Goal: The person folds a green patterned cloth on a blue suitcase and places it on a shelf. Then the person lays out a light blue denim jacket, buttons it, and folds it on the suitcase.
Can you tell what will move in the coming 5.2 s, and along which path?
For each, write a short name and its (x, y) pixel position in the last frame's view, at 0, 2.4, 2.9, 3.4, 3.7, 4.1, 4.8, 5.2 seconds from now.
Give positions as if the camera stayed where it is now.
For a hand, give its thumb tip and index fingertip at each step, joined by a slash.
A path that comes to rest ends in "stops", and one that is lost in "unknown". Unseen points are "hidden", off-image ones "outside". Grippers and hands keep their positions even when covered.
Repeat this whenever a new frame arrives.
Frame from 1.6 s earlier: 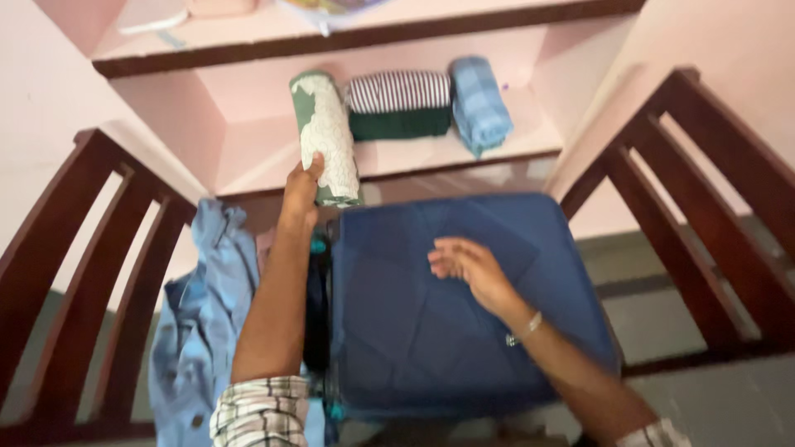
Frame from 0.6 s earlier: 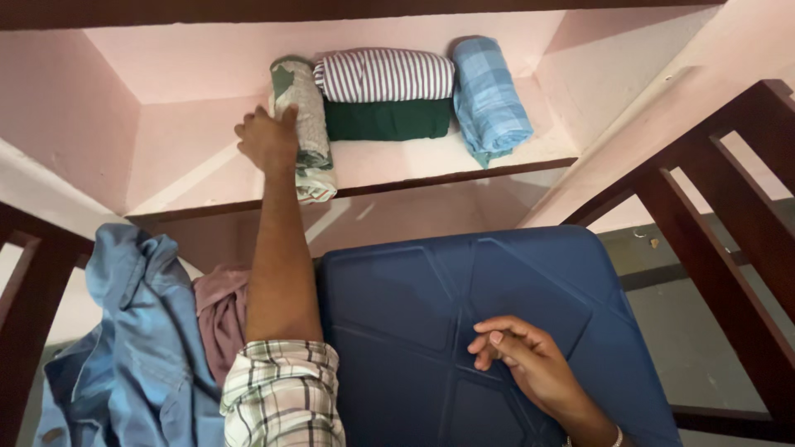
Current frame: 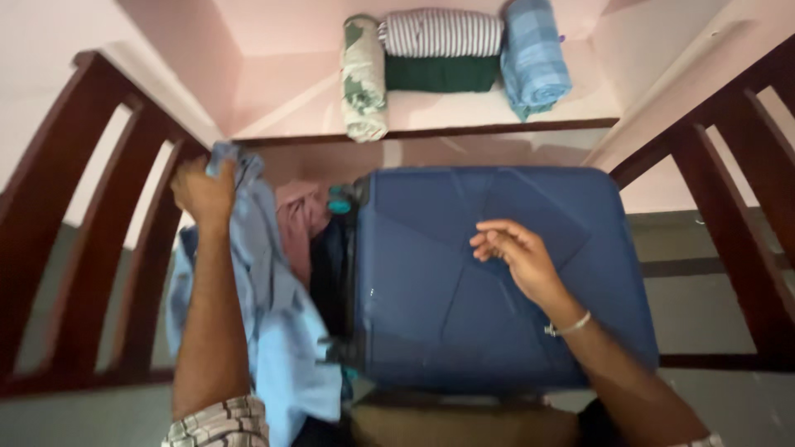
light blue denim jacket: (263, 298) outside (461, 330) (476, 277) (467, 292) (466, 268) (477, 284) (478, 288)
right hand: (495, 235)/(480, 228) outside unknown

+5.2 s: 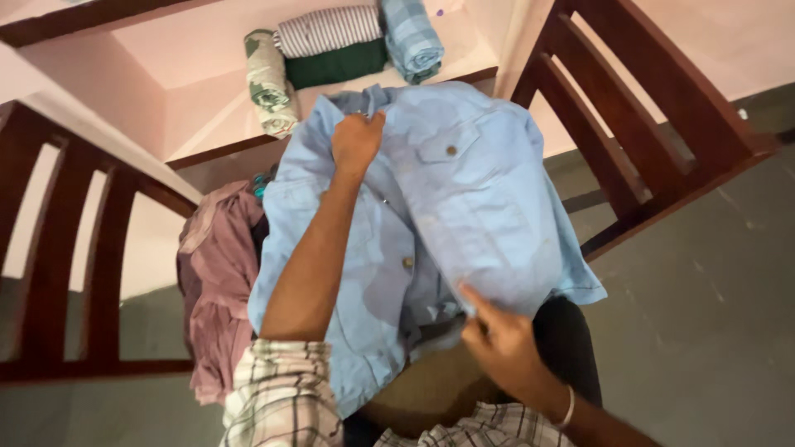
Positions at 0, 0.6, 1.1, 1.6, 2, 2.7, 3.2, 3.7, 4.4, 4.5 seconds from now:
light blue denim jacket: (416, 223) (408, 223) (411, 229) (411, 216) (406, 220) (405, 209) (404, 220) (400, 212) (399, 226) (398, 223)
left hand: (378, 118)/(371, 137) (341, 48)/(339, 60) (341, 105)/(330, 107) (311, 37)/(307, 40) (345, 127)/(363, 114) (324, 58)/(320, 51) (373, 87)/(372, 116) (339, 42)/(328, 54) (377, 239)/(361, 211) (372, 230)/(358, 201)
right hand: (471, 320)/(465, 284) (435, 349)/(425, 307) (432, 357)/(422, 314) (423, 353)/(414, 307) (427, 347)/(415, 303) (433, 345)/(418, 310) (427, 349)/(421, 305) (423, 363)/(416, 315) (454, 195)/(474, 160) (459, 180)/(467, 158)

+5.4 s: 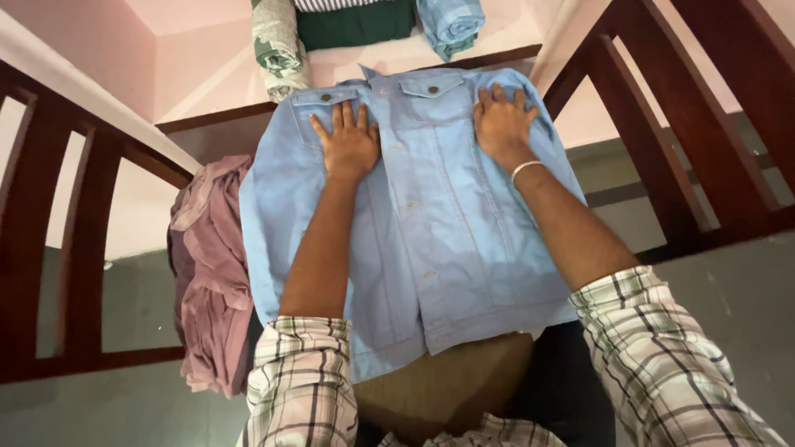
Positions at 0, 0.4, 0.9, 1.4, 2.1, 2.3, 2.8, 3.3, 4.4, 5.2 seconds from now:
light blue denim jacket: (412, 205) (412, 206) (412, 210) (415, 215) (412, 223) (418, 219) (429, 208) (429, 209) (428, 214) (425, 214)
left hand: (373, 125)/(359, 104) (366, 118)/(357, 105) (402, 294)/(396, 263) (431, 343)/(426, 333) (455, 307)/(441, 285) (454, 306)/(445, 284) (453, 305)/(447, 291) (453, 308)/(450, 297) (437, 310)/(449, 304) (438, 314)/(452, 312)
right hand: (478, 105)/(481, 92) (462, 110)/(477, 90) (439, 363)/(431, 322) (471, 291)/(470, 279) (467, 321)/(468, 314) (464, 348)/(454, 331) (464, 337)/(458, 322) (471, 330)/(460, 314) (464, 351)/(462, 333) (464, 329)/(457, 312)

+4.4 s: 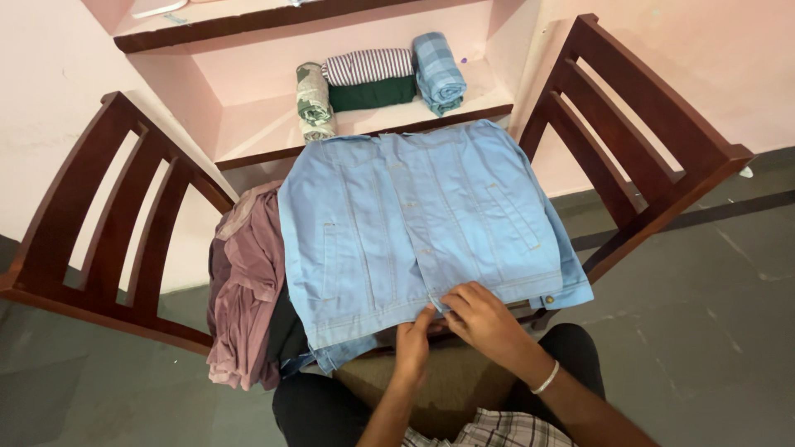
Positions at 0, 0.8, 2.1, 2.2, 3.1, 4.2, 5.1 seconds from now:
left hand: (429, 305)/(438, 302) (429, 303)/(440, 305) (442, 306)/(452, 310) (451, 315)/(451, 319) (439, 293)/(444, 282) (440, 281)/(443, 278) (443, 298)/(447, 296)
right hand: (447, 317)/(445, 300) (448, 308)/(443, 295) (448, 306)/(447, 290) (448, 305)/(448, 288) (454, 293)/(452, 283) (454, 288)/(455, 281) (452, 304)/(452, 298)

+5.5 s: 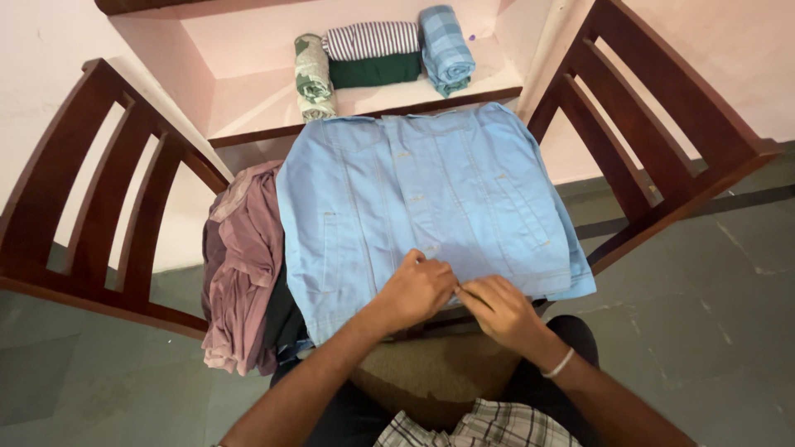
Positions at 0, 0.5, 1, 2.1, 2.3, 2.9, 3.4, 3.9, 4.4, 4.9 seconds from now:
light blue denim jacket: (420, 206) (418, 209) (416, 218) stops
left hand: (452, 287)/(447, 287) (445, 311)/(439, 305) (434, 281)/(426, 281) (428, 273)/(419, 272) (427, 279)/(421, 283) (432, 277)/(432, 277) (424, 278)/(430, 278) (430, 279)/(422, 280) (427, 275)/(416, 271) (426, 273)/(418, 271)
right hand: (469, 300)/(460, 288) (506, 295)/(482, 275) (494, 323)/(471, 305) (468, 323)/(466, 299) (468, 320)/(465, 297) (462, 317)/(460, 294) (440, 281)/(432, 264) (438, 277)/(428, 260) stops

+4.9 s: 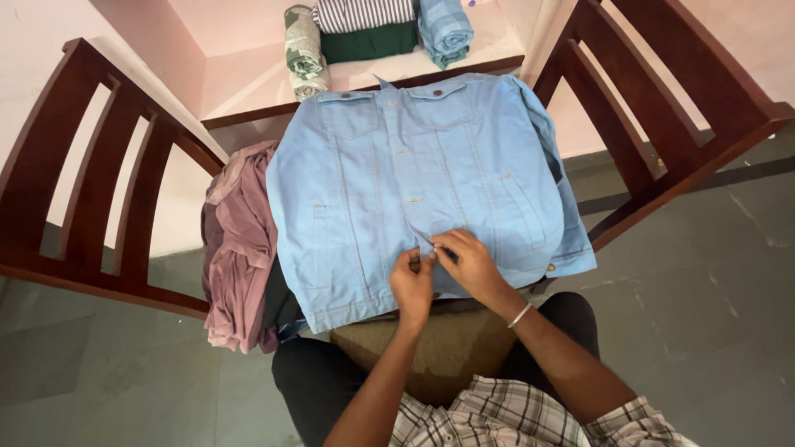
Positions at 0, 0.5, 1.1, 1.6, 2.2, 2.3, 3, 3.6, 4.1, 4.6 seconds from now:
left hand: (429, 250)/(421, 249) (424, 253)/(419, 250) (426, 247)/(418, 249) (426, 241)/(418, 246) (421, 234)/(416, 249) (421, 234)/(415, 247) (427, 236)/(424, 249) (438, 245)/(428, 242) (432, 242)/(426, 239) (430, 241)/(426, 237)

